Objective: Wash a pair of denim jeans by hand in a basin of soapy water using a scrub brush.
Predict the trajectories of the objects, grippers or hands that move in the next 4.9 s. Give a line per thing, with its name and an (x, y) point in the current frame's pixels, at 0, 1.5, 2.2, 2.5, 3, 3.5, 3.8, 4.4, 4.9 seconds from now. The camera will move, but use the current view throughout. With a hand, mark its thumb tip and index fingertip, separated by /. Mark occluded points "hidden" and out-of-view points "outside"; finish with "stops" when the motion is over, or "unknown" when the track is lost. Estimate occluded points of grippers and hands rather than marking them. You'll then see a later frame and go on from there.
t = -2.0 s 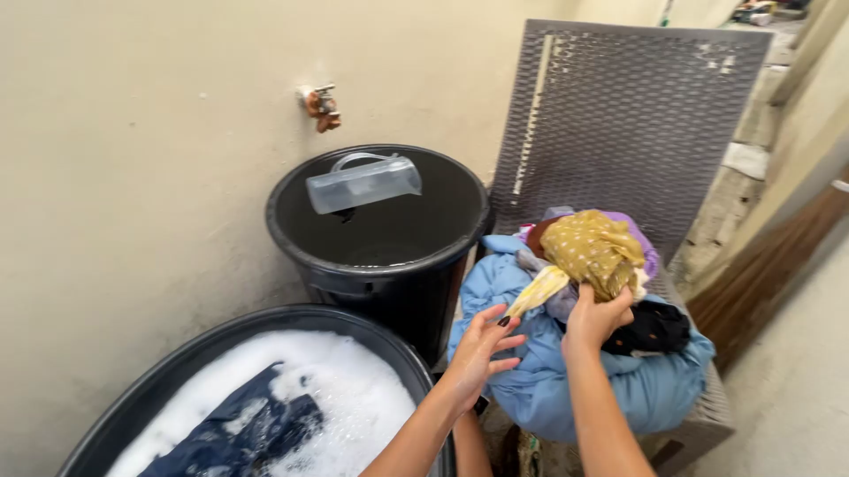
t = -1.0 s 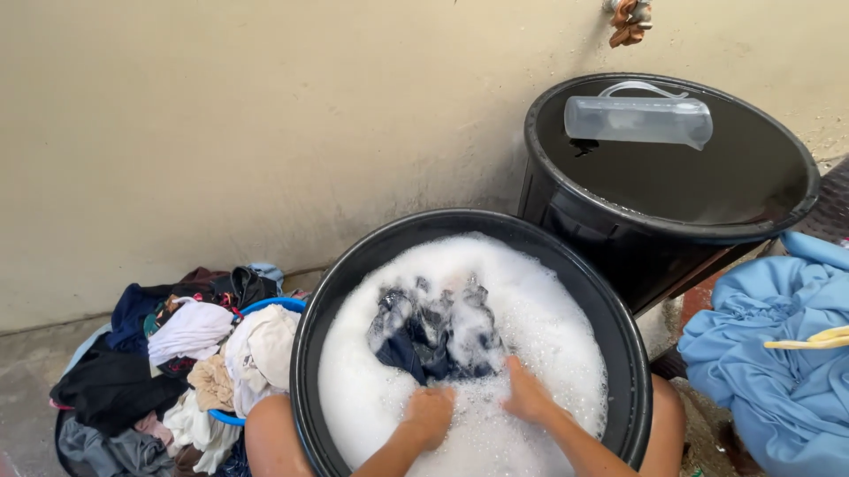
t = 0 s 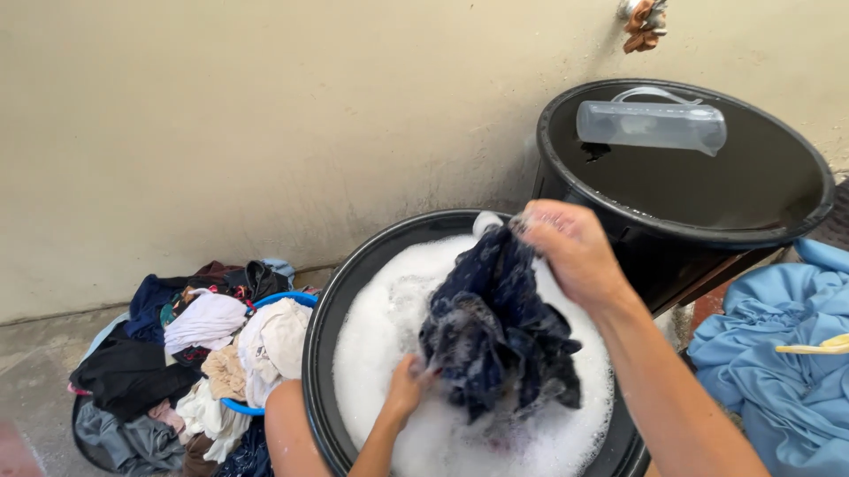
dark blue denim jeans: (497, 331) (493, 326) (443, 301) (438, 320) (456, 323) (487, 330) (507, 315) (484, 307) (470, 346)
left hand: (431, 375)/(427, 363) (395, 297)/(409, 286) (423, 333)/(395, 340) (402, 325)/(370, 322) (458, 264)/(449, 273) (470, 330)/(478, 315) (571, 418)/(571, 359) (398, 196)/(396, 218) (432, 346)/(412, 320)
right hand: (524, 234)/(525, 238) (663, 240)/(641, 216) (461, 406)/(481, 365) (493, 374)/(495, 360) (482, 392)/(498, 370) (480, 383)/(481, 380) (550, 309)/(517, 303) (540, 309)/(524, 309) (542, 318)/(555, 297)

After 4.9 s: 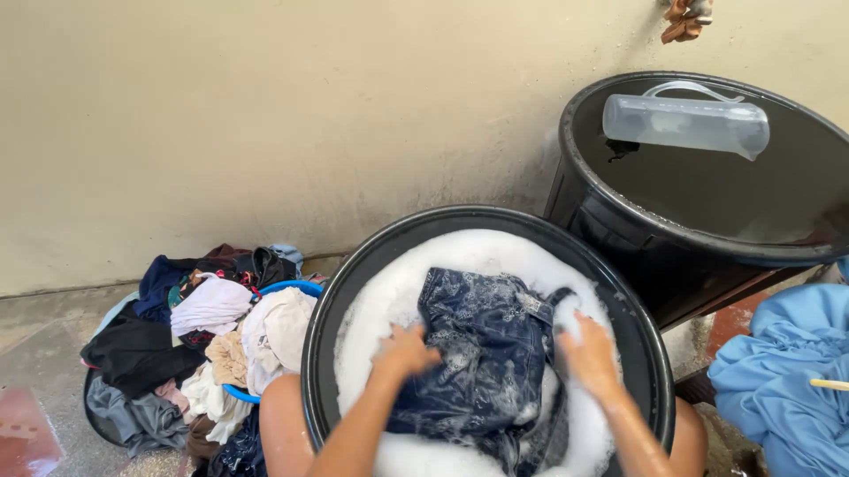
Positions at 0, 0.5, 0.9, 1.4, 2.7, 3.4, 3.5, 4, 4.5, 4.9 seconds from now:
dark blue denim jeans: (480, 358) (498, 312) (517, 319) (517, 319) (503, 338) (493, 367) (490, 366) (469, 355) (451, 380) (459, 353)
red scrub brush: hidden hidden hidden hidden (411, 414) (521, 332) (511, 326) (428, 370) (431, 337) (405, 365)
left hand: (439, 357)/(420, 326) (457, 412)/(445, 380) (457, 383)/(457, 373) (422, 347)/(412, 357) (411, 385)/(407, 383) (435, 356)/(435, 353) (434, 359)/(434, 356) (394, 432)/(391, 426) (370, 434)/(369, 426) (380, 435)/(373, 426)
right hand: (561, 332)/(577, 309) (468, 346)/(477, 359) (447, 338)/(439, 309) (474, 320)/(463, 294) (532, 284)/(530, 265) (524, 349)/(549, 329) (516, 348)/(534, 309) (448, 395)/(420, 373) (437, 356)/(426, 354) (421, 385)/(400, 381)

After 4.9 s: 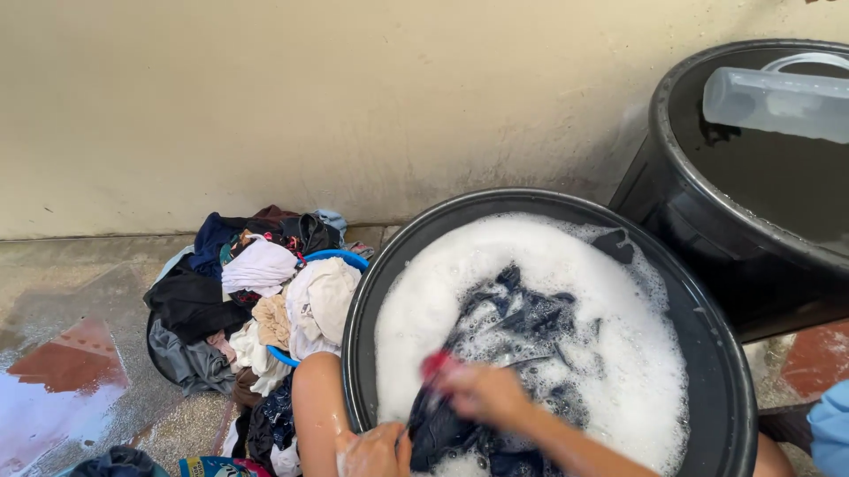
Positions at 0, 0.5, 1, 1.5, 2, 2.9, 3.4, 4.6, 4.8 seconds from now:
dark blue denim jeans: (501, 364) (487, 395) (465, 390) (456, 395) (447, 390) (449, 388) (478, 394) (513, 310) (497, 339)
red scrub brush: (442, 370) (482, 342) (531, 335) (526, 343) (510, 343) (494, 315) (534, 310) (481, 371) (553, 356)
left hand: (407, 437)/(401, 426) (388, 441)/(386, 436) (369, 378)/(367, 376) (355, 387)/(353, 385) (355, 379)/(353, 381) (359, 398)/(355, 395) (411, 434)/(392, 439) (470, 389)/(465, 386) (468, 410)/(462, 405)
right hand: (456, 395)/(435, 387) (485, 372)/(467, 364) (535, 360)/(521, 337) (526, 374)/(514, 348) (503, 371)/(492, 347) (496, 347)/(484, 321) (526, 338)/(515, 323) (490, 382)/(480, 359) (536, 359)/(527, 334)

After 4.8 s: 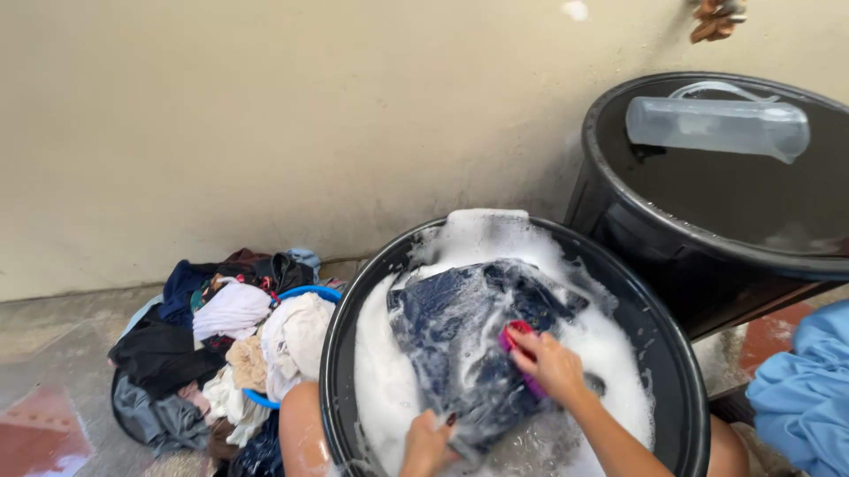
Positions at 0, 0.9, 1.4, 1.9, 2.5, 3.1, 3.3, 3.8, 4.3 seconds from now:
dark blue denim jeans: (471, 344) (501, 371) (498, 362) (514, 369) (539, 381) (511, 395) (482, 406) (493, 400) (487, 407)
red scrub brush: (521, 351) (500, 322) (525, 317) (470, 344) (661, 310) (444, 404) (530, 336) (470, 352) (483, 344)
left hand: (450, 416)/(444, 412) (466, 454)/(468, 446) (478, 443)/(465, 416) unknown
right hand: (506, 356)/(497, 334) (495, 344)/(482, 326) (515, 344)/(509, 328) (467, 366)/(467, 360) (610, 329)/(633, 329) (465, 414)/(450, 390) (514, 362)/(504, 350) (468, 385)/(454, 370) (498, 382)/(478, 362)

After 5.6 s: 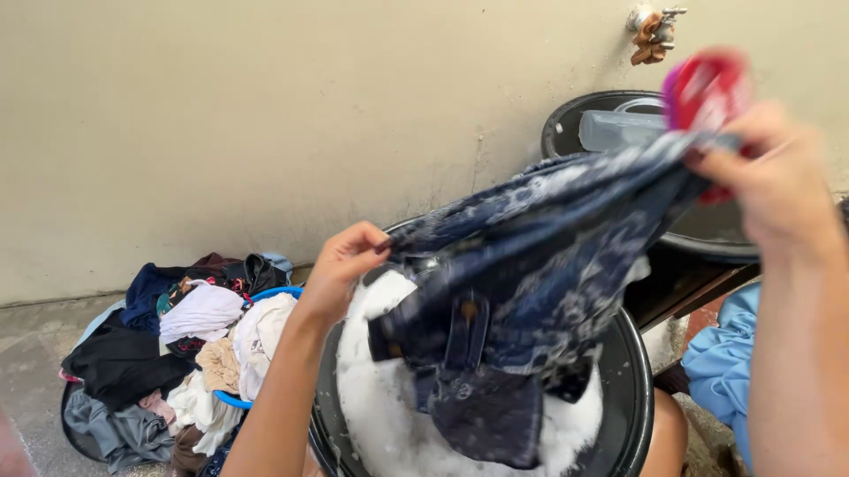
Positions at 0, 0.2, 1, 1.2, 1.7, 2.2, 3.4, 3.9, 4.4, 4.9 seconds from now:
dark blue denim jeans: (517, 291) (488, 336) (466, 362) (458, 367) (440, 378) (445, 373) (436, 374) (436, 373) (436, 371) (440, 354)
red scrub brush: (706, 113) (609, 256) (446, 371) (524, 334) (479, 332) (443, 359) (505, 309) (483, 327) (559, 309) (382, 393)
left hand: (393, 262)/(388, 263) (396, 320)/(391, 328) (378, 413)/(375, 408) (376, 415)/(370, 411) (370, 434)/(365, 427) (368, 438)/(361, 428) (358, 443)/(351, 436) unknown
right hand: (688, 161)/(700, 160) (586, 286)/(594, 277) (453, 381)/(444, 356) (504, 359)/(497, 337) (474, 365)/(466, 348) (449, 389)/(437, 364) (497, 332)/(490, 314) (478, 349)/(470, 334) (551, 332)/(543, 306) (397, 410)/(380, 384)

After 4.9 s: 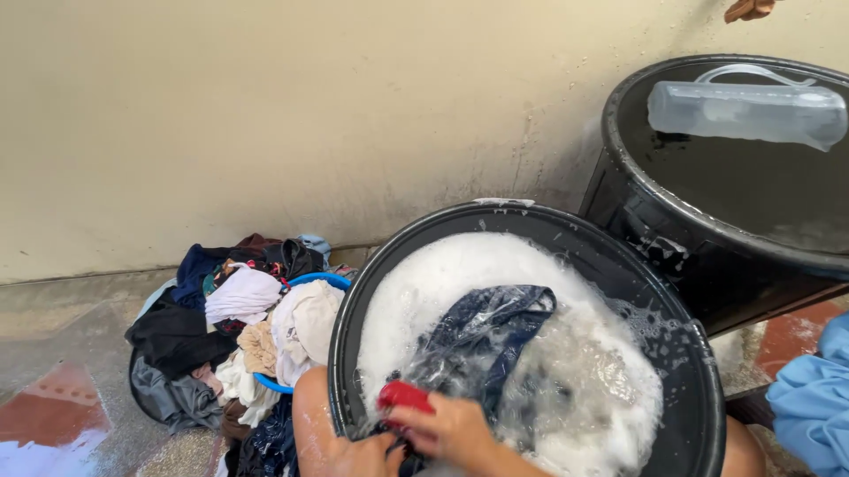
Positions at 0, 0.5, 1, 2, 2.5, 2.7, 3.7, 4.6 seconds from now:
dark blue denim jeans: (475, 355) (476, 366) (472, 375) (467, 374) (465, 382) (478, 391) (489, 366) (475, 370)
red scrub brush: (406, 401) (419, 405) (455, 381) (510, 370) (507, 351) (507, 353) (659, 218) (581, 343)
left hand: (399, 455)/(394, 443) (384, 459)/(381, 444) outside/(389, 468) (434, 427)/(432, 425) (435, 413)/(440, 404) (478, 407)/(482, 393) (451, 318)/(453, 327) (418, 372)/(422, 366)
right hand: (421, 420)/(403, 392) (423, 428)/(404, 415) (457, 413)/(440, 397) (506, 384)/(502, 355) (505, 415)/(481, 360) (507, 415)/(516, 403) (624, 271)/(636, 245) (568, 369)/(580, 332)

